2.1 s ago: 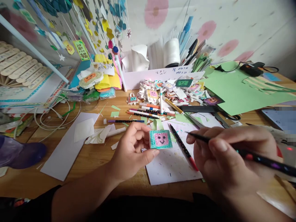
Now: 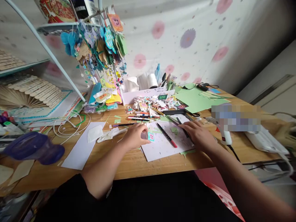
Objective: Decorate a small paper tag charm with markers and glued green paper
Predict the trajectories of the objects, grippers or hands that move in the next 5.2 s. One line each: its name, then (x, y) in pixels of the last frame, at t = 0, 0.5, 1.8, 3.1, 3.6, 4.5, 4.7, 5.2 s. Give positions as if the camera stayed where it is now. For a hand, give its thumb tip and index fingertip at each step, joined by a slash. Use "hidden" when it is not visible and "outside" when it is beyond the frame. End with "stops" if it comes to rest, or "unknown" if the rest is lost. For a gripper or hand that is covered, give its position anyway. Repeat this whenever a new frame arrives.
black marker with colored dots: (183, 128) hidden (175, 132) stops
left hand: (149, 142)/(147, 134) (143, 149)/(141, 136) (147, 130)/(148, 131) (150, 129)/(153, 128) (146, 119)/(146, 123) (149, 128)/(151, 127) (148, 126)/(149, 127) (150, 121)/(146, 124)
right hand: (188, 131)/(178, 127) (171, 132)/(167, 131) (199, 132)/(196, 132) (203, 168)/(202, 169) (171, 127)/(173, 130) (164, 127)/(163, 128) (168, 133)/(166, 135) (193, 135)/(193, 128)

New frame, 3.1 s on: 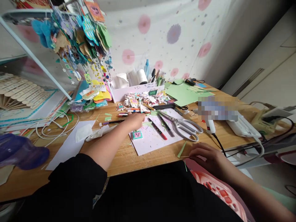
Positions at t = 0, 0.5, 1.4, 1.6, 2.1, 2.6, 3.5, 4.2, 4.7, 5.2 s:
large silver scissors: (176, 122) (176, 122) (176, 122) (176, 122) (176, 122) (157, 127) (151, 133) stops
left hand: (140, 124)/(143, 123) (136, 114)/(136, 118) (139, 123)/(141, 122) (138, 121)/(139, 122) (138, 115)/(135, 118) (136, 111)/(134, 115) (135, 113)/(135, 115) (134, 111)/(133, 116) stops
right hand: (190, 156)/(188, 157) (158, 119)/(161, 123) (153, 121)/(152, 121) (157, 126)/(156, 128) (181, 127)/(181, 120) (163, 131)/(155, 131) (152, 140)/(152, 146) (150, 140)/(146, 139) (155, 144)/(147, 135) (151, 142)/(145, 139)

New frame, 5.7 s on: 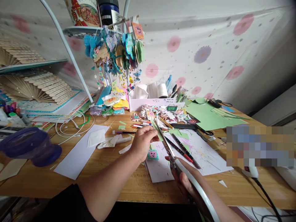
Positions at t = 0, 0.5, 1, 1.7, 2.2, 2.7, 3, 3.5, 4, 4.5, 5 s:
large silver scissors: (173, 161) (172, 160) (172, 159) (175, 152) (181, 162) (188, 173) (186, 173) (186, 175) (185, 175) (185, 178) (187, 178)
light green paper strip: (155, 128) (156, 130) (158, 131) (157, 132) (155, 136) (154, 143) (153, 143) (153, 144) (154, 142) (156, 145) (156, 145)
left hand: (160, 131)/(155, 137) (159, 131)/(155, 135) (161, 133)/(157, 136) (160, 131)/(156, 135) (157, 136)/(153, 135) (158, 142)/(156, 139) (155, 141)/(154, 139) (156, 142)/(153, 140) (160, 146)/(158, 138) (158, 151)/(161, 142) (159, 152)/(160, 143)
right hand: (177, 172)/(166, 161) (173, 165)/(163, 161) (174, 163)/(163, 160) (175, 154)/(168, 154) unknown

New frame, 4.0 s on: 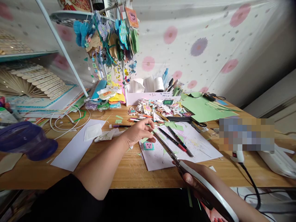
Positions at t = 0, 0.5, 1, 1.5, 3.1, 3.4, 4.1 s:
large silver scissors: (178, 162) (178, 164) (179, 165) (183, 166) (181, 167) (184, 166) (190, 162)
light green paper strip: (149, 133) (151, 136) (151, 136) (154, 136) (154, 139) (155, 136) (153, 131)
left hand: (155, 136)/(153, 129) (153, 142)/(156, 133) (154, 142)/(155, 134) (156, 142)/(157, 133) (157, 146)/(158, 139) (157, 145)/(158, 136) (157, 125)/(153, 124)
right hand: (183, 175)/(185, 182) (183, 178)/(188, 185) (187, 180)/(179, 176) (193, 189)/(178, 166) (191, 185)/(183, 181) unknown

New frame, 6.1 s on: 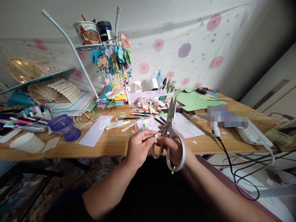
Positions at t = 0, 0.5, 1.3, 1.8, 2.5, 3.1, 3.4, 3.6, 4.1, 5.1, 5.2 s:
large silver scissors: (169, 128) (169, 130) (172, 130) (173, 130) (173, 157) (171, 156) (172, 156) (172, 156) (182, 154) stops
light green paper strip: (156, 136) (157, 138) (157, 141) (159, 142) (153, 133) (155, 135) (156, 134) (155, 134) hidden hidden hidden
left hand: (157, 136)/(157, 133) (157, 136)/(156, 136) (159, 139)/(157, 143) (159, 140)/(155, 145) (153, 129)/(150, 133) (156, 132)/(152, 135) (156, 131)/(153, 135) (154, 132)/(152, 135) (146, 133)/(147, 138) (156, 128)/(157, 131) (155, 125)/(156, 127)
right hand: (158, 136)/(159, 126) (160, 136)/(160, 130) (157, 141)/(163, 129) (161, 142)/(165, 131) (172, 164)/(174, 173) (168, 160)/(176, 172) (168, 160)/(176, 172) (170, 160)/(177, 171) (181, 158)/(183, 170) (182, 159)/(186, 170) (183, 158)/(186, 168)

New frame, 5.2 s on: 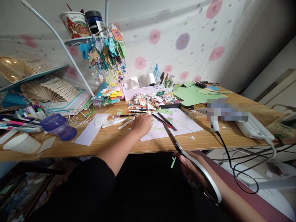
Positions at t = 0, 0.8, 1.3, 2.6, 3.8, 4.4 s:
large silver scissors: (179, 150) (170, 156) (170, 156) (169, 159) (169, 159) (174, 147)
small light green paper scrap: hidden (149, 129) (149, 132) (148, 133) (145, 134) hidden
left hand: (151, 122)/(152, 124) (148, 130)/(147, 132) (149, 133)/(148, 134) (149, 141)/(152, 134) (147, 140)/(149, 136) (149, 132)/(145, 133)
right hand: (178, 155)/(182, 165) (169, 165)/(171, 170) (168, 165)/(171, 170) (170, 171)/(173, 173) (171, 173)/(173, 175) (172, 156)/(172, 153)

